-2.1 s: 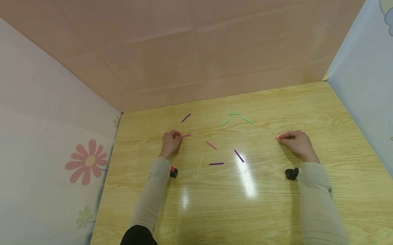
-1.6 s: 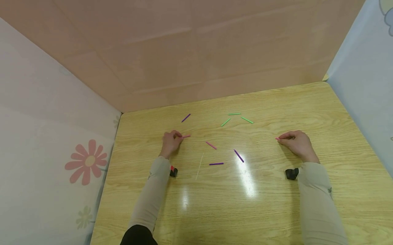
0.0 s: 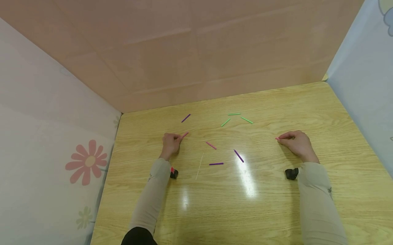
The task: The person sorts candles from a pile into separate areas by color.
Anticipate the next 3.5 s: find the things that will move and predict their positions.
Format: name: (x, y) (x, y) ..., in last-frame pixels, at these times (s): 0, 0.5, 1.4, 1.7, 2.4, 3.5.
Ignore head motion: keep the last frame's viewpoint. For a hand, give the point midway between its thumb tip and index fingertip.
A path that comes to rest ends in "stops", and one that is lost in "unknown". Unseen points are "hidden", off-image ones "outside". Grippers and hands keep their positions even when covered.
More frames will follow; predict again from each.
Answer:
pink candle: (184, 136) (184, 136) (185, 138) (186, 140) (189, 141) (191, 144)
left hand: (184, 138) (185, 138) (187, 144) (187, 144) (190, 144) (192, 148)

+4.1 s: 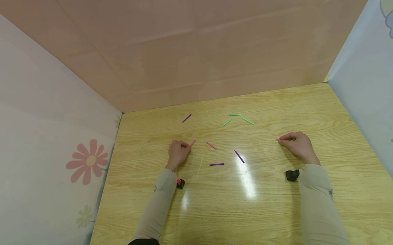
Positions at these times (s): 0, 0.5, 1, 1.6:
left hand: (192, 148) (192, 148) (192, 147) (199, 143)

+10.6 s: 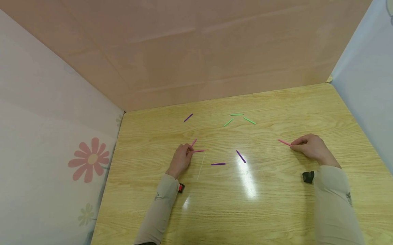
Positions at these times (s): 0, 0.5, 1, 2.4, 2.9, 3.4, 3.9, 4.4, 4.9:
pink candle: (286, 143) (286, 142) (287, 142) (284, 135) (273, 129) (255, 129) (233, 130) (216, 134) (207, 137)
right hand: (296, 147) (296, 149) (297, 148) (294, 140) (281, 135) (260, 134) (239, 137) (222, 139) (213, 142)

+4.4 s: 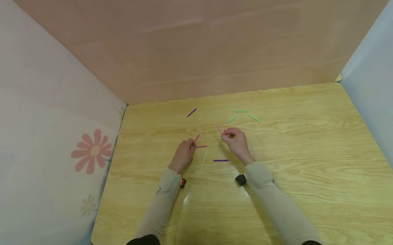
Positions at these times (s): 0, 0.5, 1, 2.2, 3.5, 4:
pink candle: (220, 131) (211, 134) (207, 136) stops
right hand: (226, 136) (216, 139) (213, 141) (213, 144) stops

